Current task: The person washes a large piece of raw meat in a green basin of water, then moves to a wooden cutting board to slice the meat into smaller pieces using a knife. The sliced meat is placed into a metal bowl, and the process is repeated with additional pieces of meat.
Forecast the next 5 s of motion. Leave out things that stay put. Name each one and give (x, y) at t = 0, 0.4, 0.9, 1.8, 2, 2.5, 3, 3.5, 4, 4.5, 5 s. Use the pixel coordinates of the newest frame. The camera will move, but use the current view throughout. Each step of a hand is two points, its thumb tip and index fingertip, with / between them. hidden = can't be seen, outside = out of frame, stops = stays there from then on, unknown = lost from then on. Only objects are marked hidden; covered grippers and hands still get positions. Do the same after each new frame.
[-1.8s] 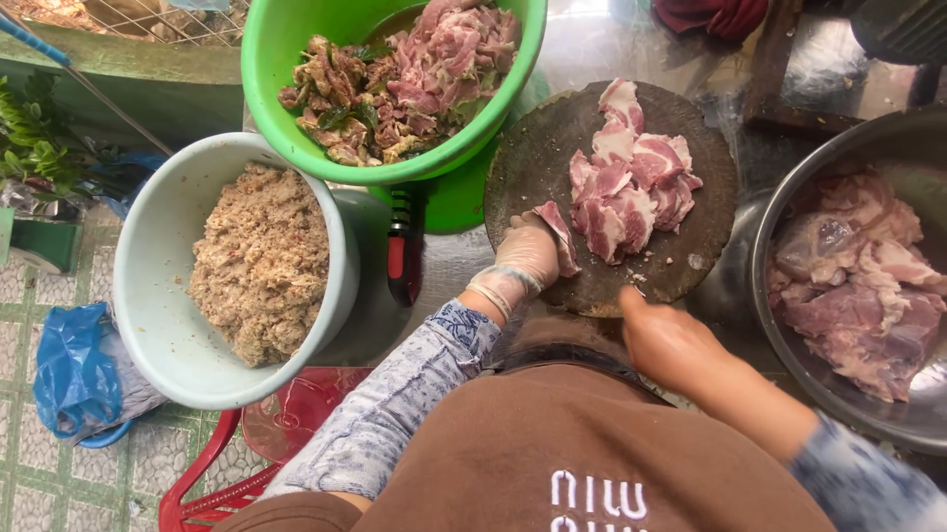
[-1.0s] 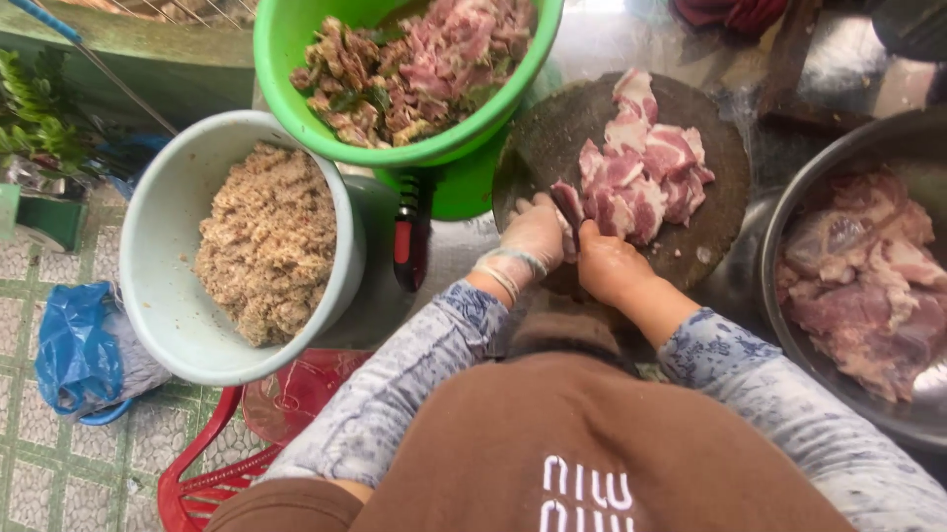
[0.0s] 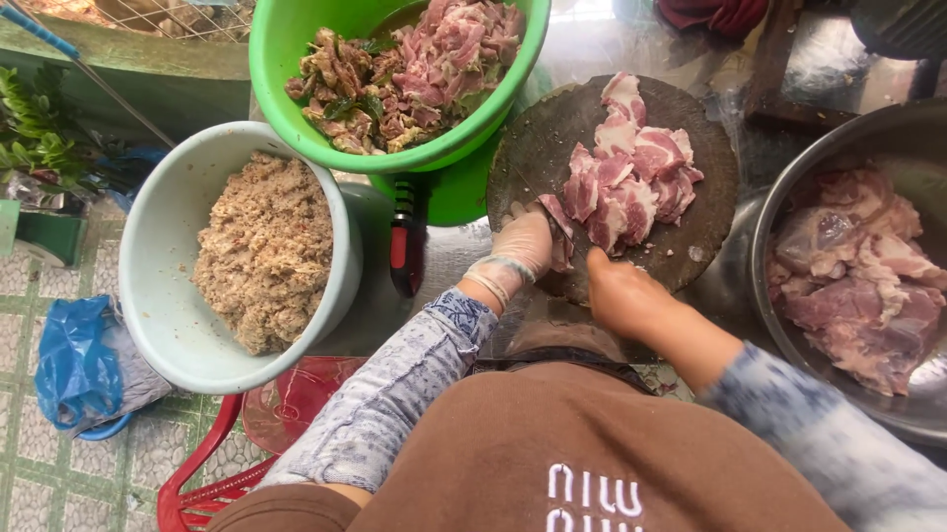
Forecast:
large dark kitchen knife: (570, 236) (578, 245) (604, 260) (585, 252) (534, 189) (560, 223) (570, 233) (576, 248) (592, 257) (712, 198) (672, 250)
chunk of raw meat: (556, 231) (555, 231) (554, 229) (554, 238) (550, 232) (554, 235) (553, 235) (551, 227) (534, 207) (528, 235) (528, 235)
left hand: (561, 251)/(533, 209) (549, 241)/(535, 209) (540, 249)/(534, 204) (533, 248)/(531, 203) (539, 250)/(532, 204) (534, 246)/(533, 199) (545, 241)/(541, 200) (547, 233)/(540, 214) (546, 212)/(511, 200) (603, 240)/(568, 148) (656, 221)/(654, 142)
right hand: (605, 284)/(604, 271) (610, 293)/(616, 283) (643, 315)/(649, 308) (624, 302)/(625, 290) (574, 248)/(578, 238) (590, 276)/(602, 270) (625, 303)/(619, 281) (616, 303)/(615, 276) (620, 296)/(627, 289) (693, 252)/(711, 250) (656, 284)/(669, 287)

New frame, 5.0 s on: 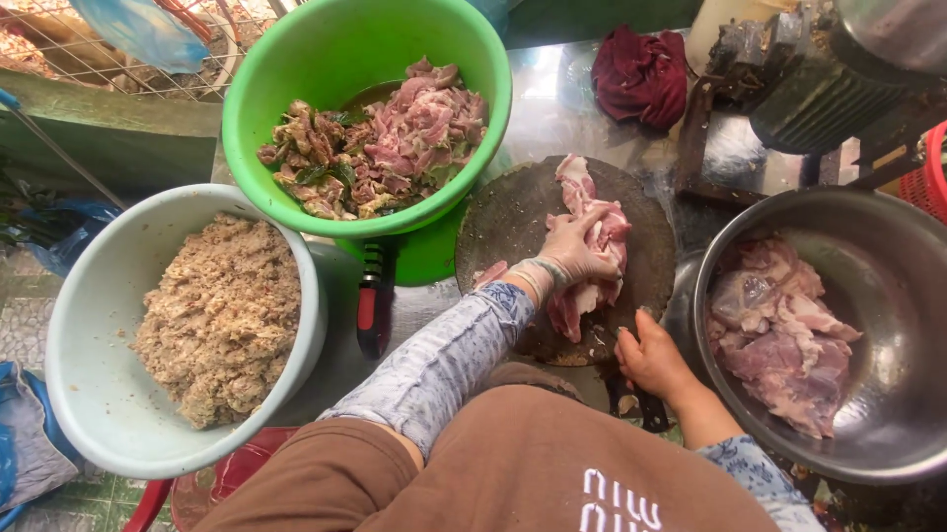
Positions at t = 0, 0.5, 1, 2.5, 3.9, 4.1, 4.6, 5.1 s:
large dark kitchen knife: (627, 303) (616, 235) (474, 51) (665, 299) (659, 291) (615, 283) (598, 282) (585, 254)
large pile of raw meat slices: (592, 244) (572, 137) (409, 103) (435, 93) stops
chunk of raw meat: (491, 275) (491, 275) (491, 275) (491, 275) (579, 260) (579, 273) stops
small clump of raw meat scraps: hidden (570, 299) (570, 299) (607, 280) hidden hidden hidden hidden
left hand: (613, 276)/(608, 207) (593, 173)/(576, 84) (376, 14)/(372, 6) (592, 308)/(601, 294) (550, 269)/(560, 239) (565, 269)/(570, 249) (576, 272)/(578, 252) (577, 272)/(581, 251)
right hand: (615, 334)/(626, 337) (603, 266)/(612, 269) (483, 108)/(488, 102) (640, 338)/(649, 340) (636, 336)/(647, 336) (620, 337)/(626, 323) (626, 358)/(633, 346) (596, 308)/(605, 299)

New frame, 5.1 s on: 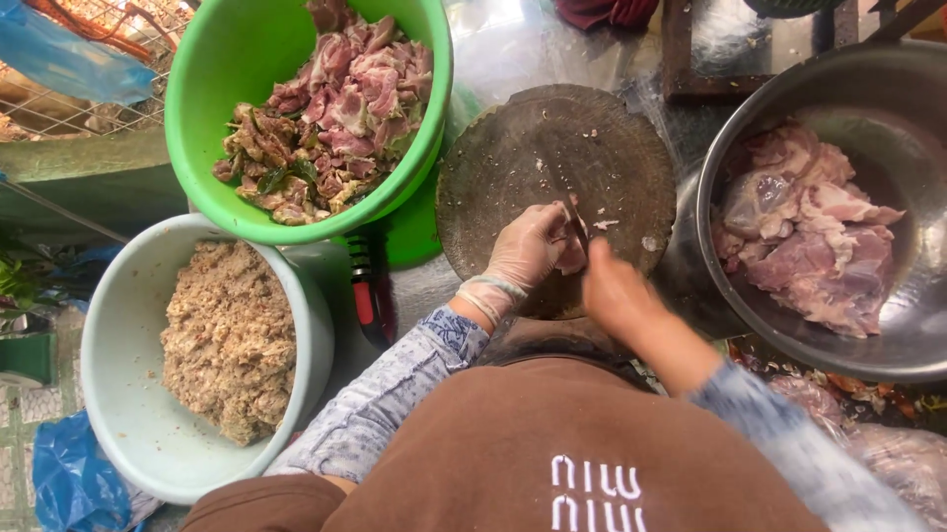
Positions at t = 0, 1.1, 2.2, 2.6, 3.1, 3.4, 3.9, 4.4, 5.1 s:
large dark kitchen knife: (574, 219) (561, 183) (583, 243) (573, 242) (566, 230) (562, 225) (574, 241) (562, 241) (593, 230)
chunk of raw meat: (568, 245) (565, 238) (566, 235) (555, 221) (545, 224) (544, 223) (546, 225) (536, 216) (538, 235)
small pile of raw meat slices: hidden (600, 222) (600, 222) (600, 222) (600, 222) (600, 222) (600, 222) (600, 222) (604, 203)
left hand: (567, 242)/(566, 219) (570, 241)/(563, 216) (564, 242)/(559, 212) (552, 224)/(549, 213) (549, 219)/(536, 200) (550, 221)/(535, 207) (550, 225)/(540, 213) (544, 214)/(532, 213) (530, 238)/(513, 230)
right hand: (598, 273)/(606, 262) (590, 258)/(596, 240) (616, 308)/(616, 288) (601, 293)/(600, 275) (609, 297)/(616, 278) (613, 301)/(612, 282) (619, 298)/(617, 286) (601, 292)/(596, 271) (619, 285)/(627, 276)

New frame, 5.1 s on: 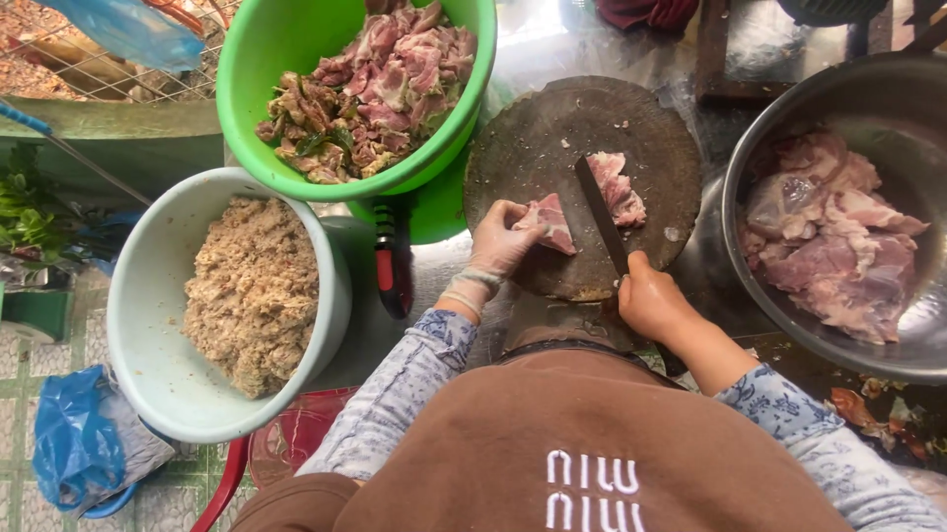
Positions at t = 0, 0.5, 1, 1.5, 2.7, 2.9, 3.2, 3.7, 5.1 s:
large dark kitchen knife: (604, 222) (581, 219) (576, 236) (588, 269) (597, 226) (601, 277) (568, 247) (541, 225) (545, 232)
chunk of raw meat: (549, 225) (542, 199) (543, 241) (547, 233) (551, 233) (551, 236) (546, 235) stops
left hand: (541, 224)/(526, 216) (543, 217)/(535, 201) (541, 262)/(531, 237) (556, 262)/(551, 240) (550, 260)/(546, 239) (549, 261)/(542, 238) (550, 257)/(545, 240) (549, 260)/(544, 240) (542, 257)/(540, 236)
right hand: (625, 277)/(634, 270) (608, 282)/(609, 268) (618, 295)/(620, 281) (640, 301)/(645, 336) (627, 272)/(630, 262) (662, 324)/(658, 314) (621, 280)/(627, 285) (610, 269)/(605, 260) (601, 266)/(600, 261)

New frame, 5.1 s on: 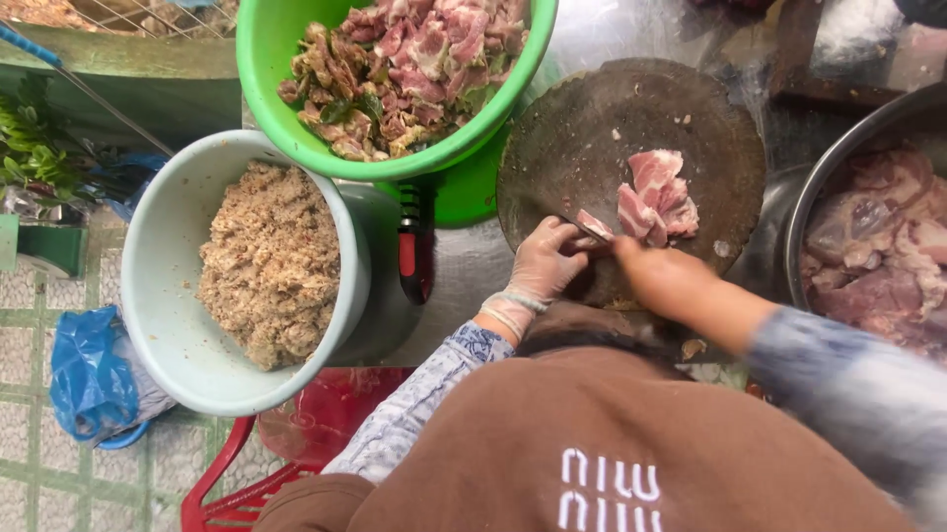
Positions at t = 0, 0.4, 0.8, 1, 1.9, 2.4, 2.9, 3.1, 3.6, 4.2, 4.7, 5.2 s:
large dark kitchen knife: (584, 226) (599, 233) (688, 174) (715, 218) (561, 23) (698, 193) (658, 242) (640, 234) (677, 248) (633, 176) (771, 93) (652, 191)
chunk of raw meat: (587, 235) (590, 236) (601, 254) (598, 264) (598, 264) (606, 245) (617, 208) (599, 258) (613, 241) (631, 214) (639, 214) (646, 218)
small pile of raw meat slices: (658, 198) (658, 198) (658, 198) (650, 195) outside (430, 30) stops
left hand: (580, 255)/(581, 232) (584, 258)/(584, 234) (596, 237)/(587, 201) (626, 234)/(613, 148) (483, 9)/outside (596, 252)/(611, 237) (604, 190)/(605, 192) (598, 181)/(601, 181) (627, 261)/(607, 232) (612, 230)/(607, 217) (612, 231)/(609, 220) (618, 230)/(622, 214)
right hand: (642, 269)/(641, 263) (659, 282)/(656, 271) (697, 265)/(709, 243) (711, 277)/(725, 262) (569, 109)/(572, 106) (678, 248)/(685, 244) (662, 301)/(664, 296) (658, 295)/(660, 290) (665, 297)/(680, 266) (654, 269)/(666, 239) (719, 209)/(739, 188) (663, 268)/(681, 266)

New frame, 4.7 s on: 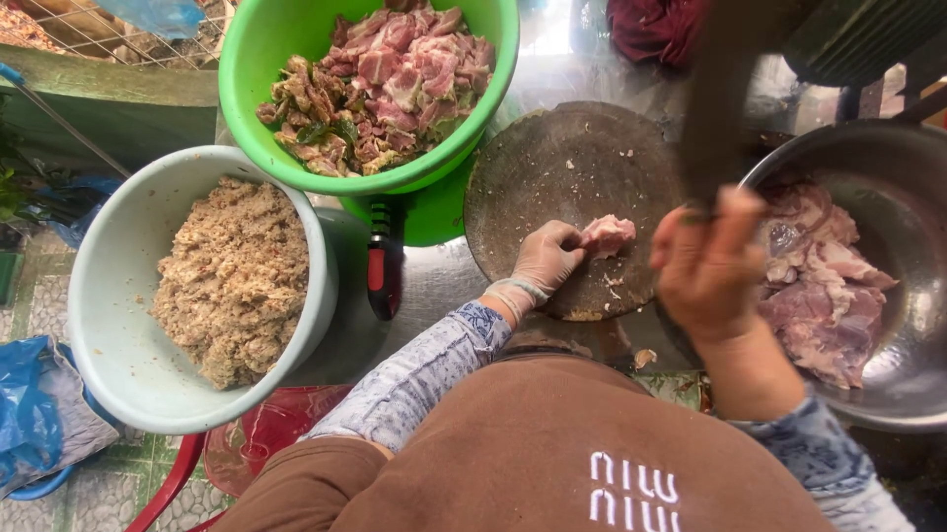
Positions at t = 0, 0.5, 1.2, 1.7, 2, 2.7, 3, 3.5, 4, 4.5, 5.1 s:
large dark kitchen knife: (713, 126) (615, 216) (609, 224) (602, 209) (625, 195) (600, 231) (610, 273) (607, 221) (579, 214) (601, 226) (636, 136)
chunk of raw meat: (605, 235) (612, 237) (610, 240) (606, 244) (605, 238) (590, 246) (592, 240) (583, 233) (581, 227) (589, 232) (592, 228)
left hand: (580, 252)/(578, 242) (586, 250)/(589, 236) (586, 251)/(582, 241) (593, 261)/(586, 250) (606, 243)/(590, 251) (600, 250)/(591, 251) (595, 250)/(589, 226) (584, 236)/(577, 224) (572, 239)/(568, 232) (583, 244)/(577, 235) (584, 241)/(582, 230)
right hand: (676, 223)/(691, 206) (627, 286)/(642, 284) (621, 291)/(638, 292) (615, 274)/(633, 270) (633, 275)/(647, 267) (609, 292)/(628, 292) (623, 331)/(642, 328) (621, 280)/(636, 274) (610, 274)/(624, 266) (619, 285)/(639, 284) (628, 236)/(650, 230)

